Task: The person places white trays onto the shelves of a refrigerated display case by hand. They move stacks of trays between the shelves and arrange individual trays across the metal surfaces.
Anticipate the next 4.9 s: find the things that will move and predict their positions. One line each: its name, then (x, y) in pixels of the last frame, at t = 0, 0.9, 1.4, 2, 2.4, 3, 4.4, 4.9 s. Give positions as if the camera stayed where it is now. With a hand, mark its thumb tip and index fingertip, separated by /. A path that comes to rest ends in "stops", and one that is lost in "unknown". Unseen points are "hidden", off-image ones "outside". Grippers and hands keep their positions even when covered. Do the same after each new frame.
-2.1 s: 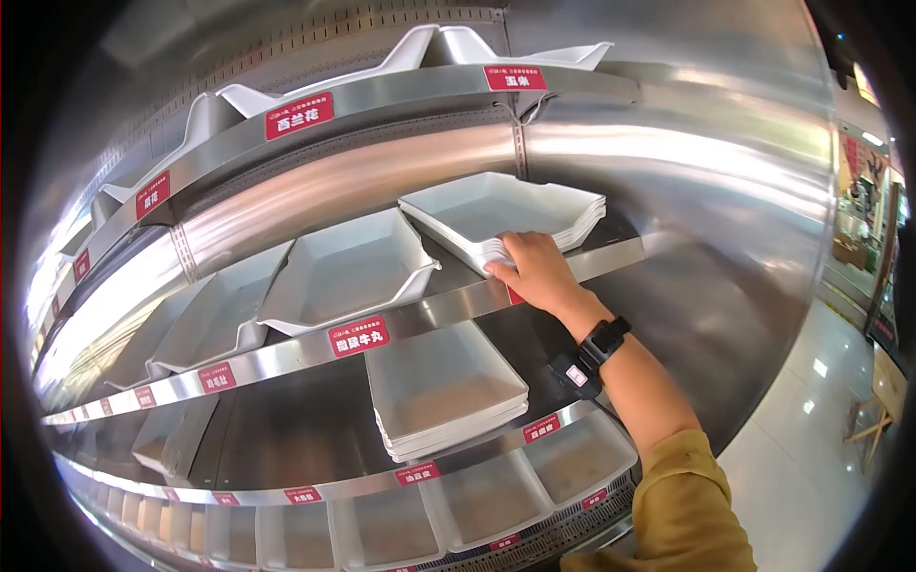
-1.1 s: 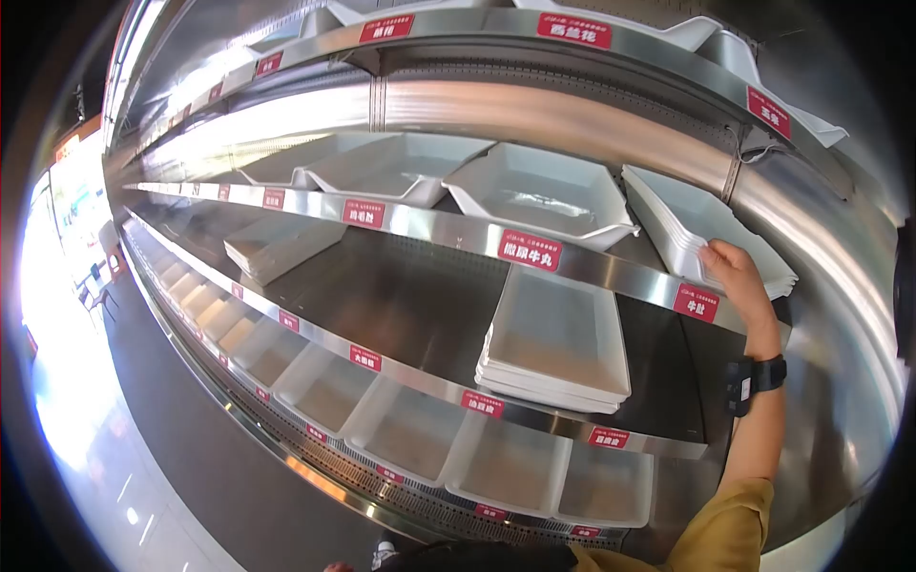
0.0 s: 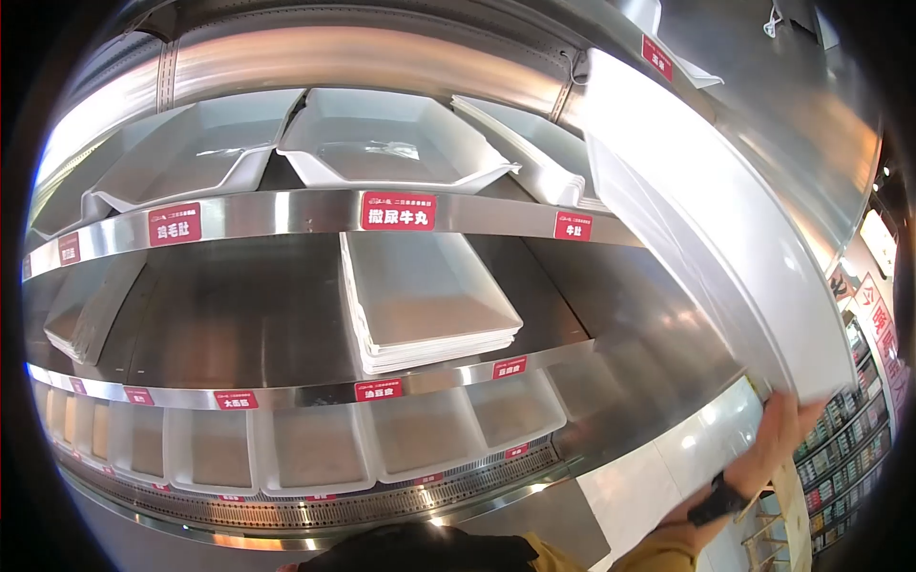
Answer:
stack of flat white trays: (429, 297) (435, 297) (338, 303) (243, 307) (244, 309) (198, 308) (178, 296) (141, 309)
white plastic tray: (716, 229) (602, 351) (528, 301) (493, 301) (486, 297) stops
white plastic tray: hidden hidden hidden hidden hidden (557, 147) (542, 390) (358, 299)
left hand: (327, 560)/(337, 561) (409, 364)/(405, 333) (292, 378)/(268, 367) (197, 382)/(175, 372) (235, 377)/(218, 347) (194, 359)/(170, 343) (167, 356)/(149, 339) (127, 366)/(111, 351)
right hand: (790, 383)/(811, 363) (613, 422)/(630, 409) (497, 355)/(507, 346) (465, 370)/(473, 363) (508, 342)/(519, 310) (577, 175)/(571, 180) (656, 551)/(671, 527) (298, 378)/(298, 369)

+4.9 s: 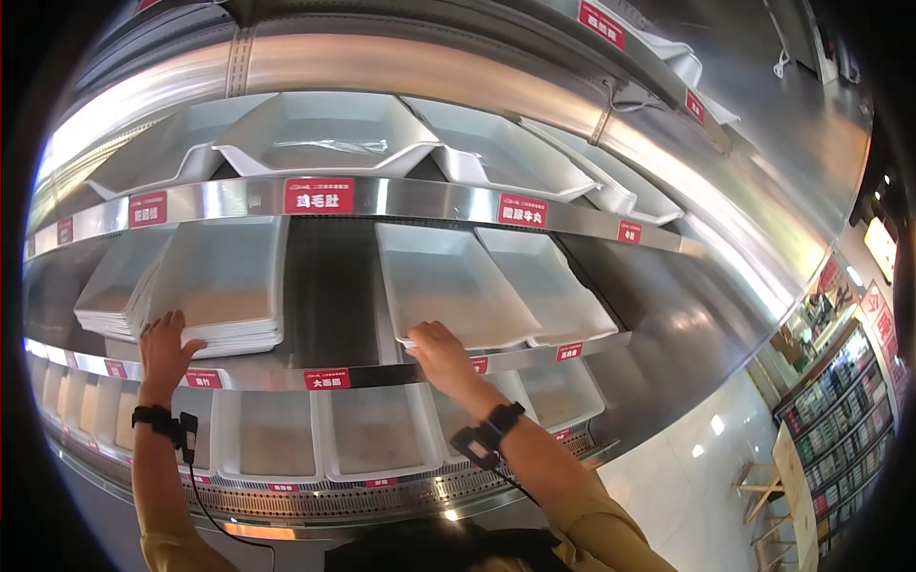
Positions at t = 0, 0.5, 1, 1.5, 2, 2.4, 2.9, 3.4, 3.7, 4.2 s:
stack of flat white trays: (218, 286) (216, 283) (215, 290) (217, 293) (216, 294) (210, 298) (212, 297) (202, 292) (162, 293) (111, 294)
stack of flat white trays: (119, 286) (119, 286) (119, 286) (119, 286) (119, 286) (119, 286) (119, 286) (119, 286) (94, 294) (62, 293)
white plastic tray: hidden hidden hidden (609, 168) (598, 164) (612, 169) (612, 172) (705, 245) (656, 370) (351, 381)
left hand: (200, 344)/(181, 326) (194, 345)/(178, 328) (195, 348)/(177, 332) (197, 351)/(181, 334) (200, 351)/(182, 333) (195, 357)/(179, 340) (198, 360)/(181, 333) (188, 353)/(167, 328) (148, 349)/(133, 319) (97, 358)/(83, 334)
right hand: (412, 350)/(414, 342) (410, 363)/(413, 357) (615, 230)/(633, 207) (627, 185)/(623, 192) (631, 168)/(625, 176) (624, 158)/(627, 158) (655, 195)/(664, 182) (751, 367)/(753, 364) (690, 538)/(706, 513) (359, 552)/(397, 538)

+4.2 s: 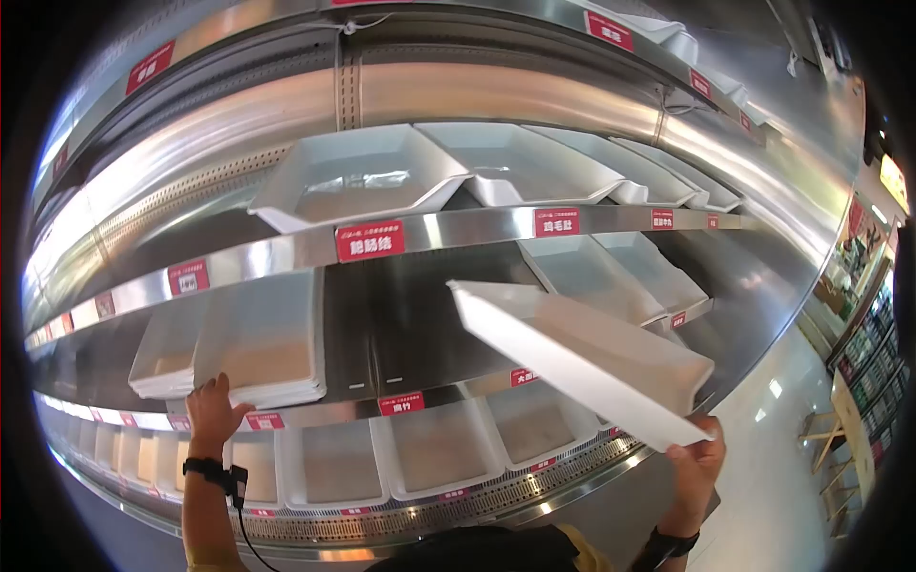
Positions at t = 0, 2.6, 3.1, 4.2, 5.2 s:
stack of flat white trays: (261, 337) (238, 334) (250, 336) (212, 347) hidden
white plastic tray: (587, 357) (506, 309) stops
white plastic tray: hidden (700, 160) (776, 310) (351, 336) (390, 327)
left hand: (249, 409)/(224, 387) (240, 403)/(204, 367) (240, 401)/(220, 377) (213, 410)/(192, 389) unknown
right hand: (670, 446)/(686, 425) (746, 176)/(757, 168) (849, 377)/(861, 365) (310, 423)/(313, 415) unknown

